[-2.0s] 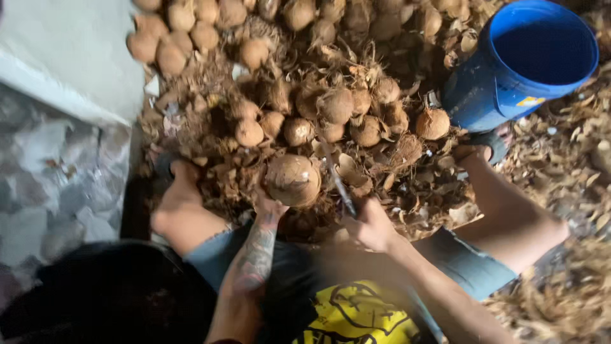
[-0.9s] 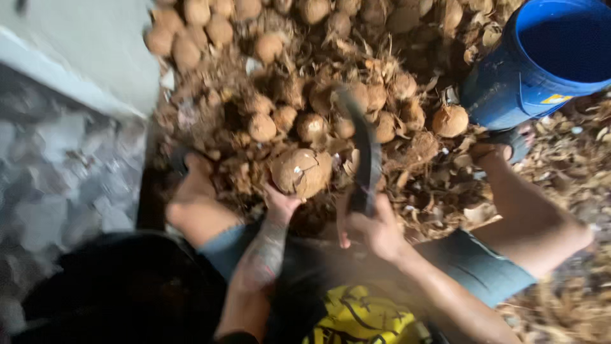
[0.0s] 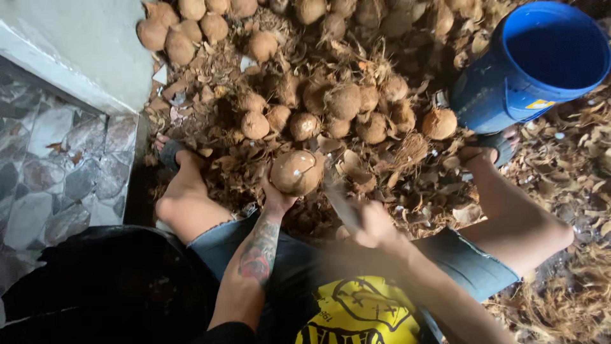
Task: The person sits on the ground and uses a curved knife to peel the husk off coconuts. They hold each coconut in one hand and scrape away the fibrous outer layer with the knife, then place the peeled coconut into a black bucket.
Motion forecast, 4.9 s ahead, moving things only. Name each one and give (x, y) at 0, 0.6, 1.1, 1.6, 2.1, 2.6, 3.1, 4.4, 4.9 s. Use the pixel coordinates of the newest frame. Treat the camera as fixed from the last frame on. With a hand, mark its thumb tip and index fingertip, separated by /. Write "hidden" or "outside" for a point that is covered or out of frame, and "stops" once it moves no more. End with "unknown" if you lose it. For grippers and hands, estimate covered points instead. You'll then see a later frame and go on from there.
curved knife: (341, 204) (341, 200) (455, 208) (334, 191) (328, 185) (354, 184) (383, 182) (359, 185) (334, 198)
large brown coconut: (296, 173) (299, 173) (298, 170) (299, 165) (296, 165) (295, 166) (298, 178) (309, 181) (303, 180)
left hand: (269, 166)/(283, 163) (273, 164)/(286, 163) (276, 162)/(290, 165) (272, 159)/(285, 153) (270, 162)/(286, 154) (271, 162)/(288, 159) (274, 166)/(288, 165) (287, 165)/(300, 170) (286, 165)/(300, 168)
right hand: (348, 226)/(349, 225) (355, 234)/(355, 225) (359, 221)/(355, 219) (338, 235)/(352, 258) (340, 232)/(345, 226) (373, 249)/(375, 216) (361, 226)/(364, 233) (362, 234)/(365, 236) (342, 230)/(354, 246)

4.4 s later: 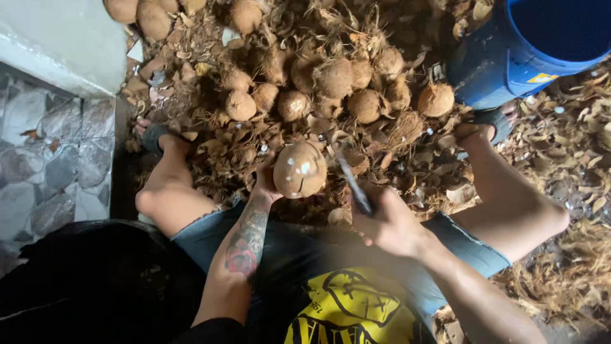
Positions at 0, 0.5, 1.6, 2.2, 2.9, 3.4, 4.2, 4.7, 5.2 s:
curved knife: (350, 179) (325, 189) (342, 171) (312, 182) (305, 189) (360, 170) (349, 190) (343, 201) (328, 189)
large brown coconut: (300, 170) (294, 170) (289, 160) (274, 157) (275, 161) (278, 156) (283, 160) (271, 150) (290, 169)
left hand: (277, 154)/(291, 159) (275, 154)/(291, 157) (252, 158)/(276, 148) (244, 146)/(269, 136) (244, 146)/(261, 143) (248, 148)/(277, 143) (253, 154)/(281, 149) (236, 144)/(254, 135) (267, 151)/(282, 150)
right hand: (352, 231)/(356, 232) (333, 222)/(346, 238) (342, 206)/(343, 220) (327, 230)/(335, 233) (327, 232)/(336, 229) (331, 228)/(328, 227) (354, 226)/(339, 228) (336, 230)/(341, 248) (337, 229)/(348, 221)

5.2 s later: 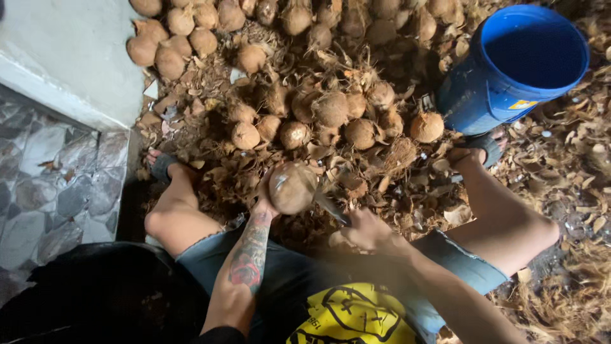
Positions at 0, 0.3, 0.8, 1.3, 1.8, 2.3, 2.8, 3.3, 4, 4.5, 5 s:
curved knife: (328, 205) (356, 168) (323, 207) (311, 190) (365, 184) (333, 200) (318, 208) (322, 189) (337, 208) (352, 177) (315, 203)
large brown coconut: (292, 188) (280, 175) (291, 189) (284, 167) (282, 177) (289, 184) (287, 183) (279, 176) (277, 179) (270, 172) (277, 184)
left hand: (271, 172)/(285, 171) (250, 172)/(272, 165) (259, 180)/(277, 173) (261, 167)/(277, 155) (252, 174)/(277, 162) (264, 172)/(289, 169) (262, 171)/(290, 171) (255, 181)/(274, 172) (250, 175)/(259, 163) (248, 174)/(272, 167) (245, 177)/(263, 171)
right hand: (339, 244)/(349, 236) (344, 218)/(349, 227) (337, 247)/(335, 240) (311, 247)/(326, 253) (338, 267)/(348, 264) (337, 239)/(338, 232) (347, 245)/(347, 239) (320, 244)/(326, 246) (334, 236)/(335, 221) (343, 236)/(343, 236) (324, 244)/(331, 242)

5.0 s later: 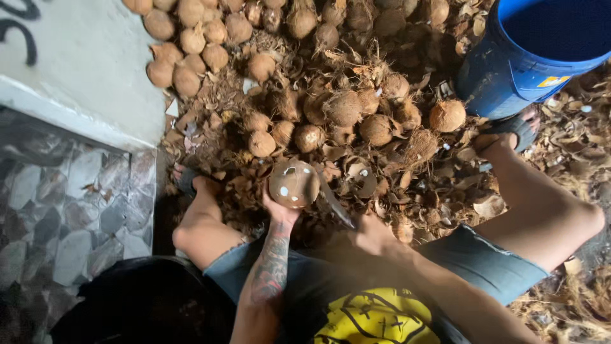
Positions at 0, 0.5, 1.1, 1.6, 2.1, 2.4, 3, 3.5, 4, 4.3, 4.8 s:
curved knife: (333, 201) (351, 183) (360, 174) stops
large brown coconut: (294, 184) (293, 177) (302, 188) (275, 170) (74, 271) (109, 309) (159, 285) (153, 291) hidden hidden hidden
left hand: (263, 179)/(281, 172) (265, 173)/(280, 168) (280, 180)/(291, 179) (249, 165)/(264, 160) (13, 312)/(63, 263) (69, 336)/(103, 298) (111, 322)/(150, 287) (86, 337)/(113, 299) (13, 210)/(65, 182) (215, 131)/(224, 127) (273, 145)/(258, 144)
right hand: (345, 242)/(352, 239) (358, 222)/(363, 223) (368, 198)/(375, 187) (292, 175)/(293, 161) (142, 254)/(125, 238) (135, 293)/(133, 277) (171, 269)/(188, 262) (149, 281)/(152, 271) (204, 94)/(201, 86) (358, 101)/(356, 104) (390, 221)/(391, 206)

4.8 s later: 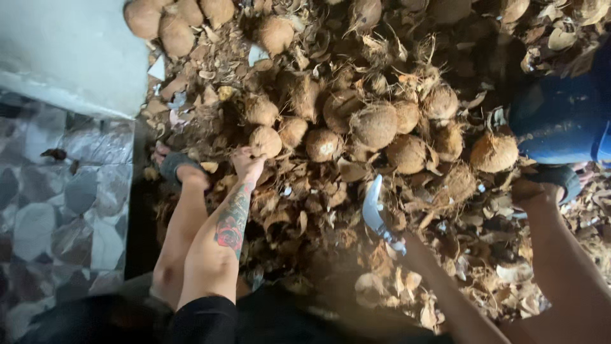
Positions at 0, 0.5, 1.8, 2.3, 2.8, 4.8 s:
curved knife: (376, 218) (367, 213) (374, 250) (374, 266) (385, 276) outside
small brown coconut: (265, 142) (263, 140) (311, 249) (324, 268) (311, 234) (310, 227)
left hand: (274, 154)/(257, 150) (249, 135)/(257, 143) (309, 228)/(316, 222) (321, 252)/(326, 235) (291, 216)/(306, 215) (297, 212)/(306, 208)
right hand: (393, 258)/(397, 239) (387, 248)/(385, 239) (331, 264)/(345, 270) (350, 254)/(355, 267) (364, 299)/(365, 303) outside

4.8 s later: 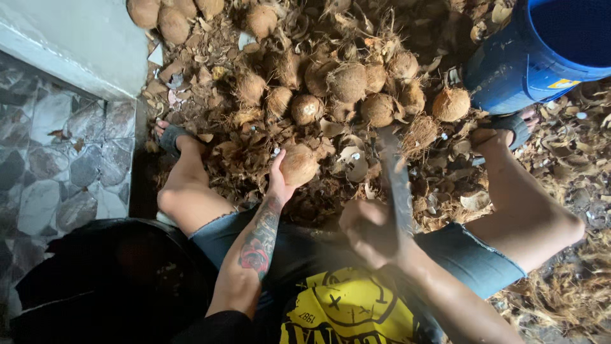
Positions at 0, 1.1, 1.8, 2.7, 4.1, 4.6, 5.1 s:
curved knife: (399, 191) (350, 184) (348, 201) (391, 214) (325, 191) (359, 188) (406, 184)
right hand: (366, 211)/(364, 219) (339, 234)/(344, 246) (328, 245)/(332, 243) (344, 224)/(342, 221) (342, 227)/(350, 226) (347, 235)/(350, 227) (350, 214)/(350, 222)

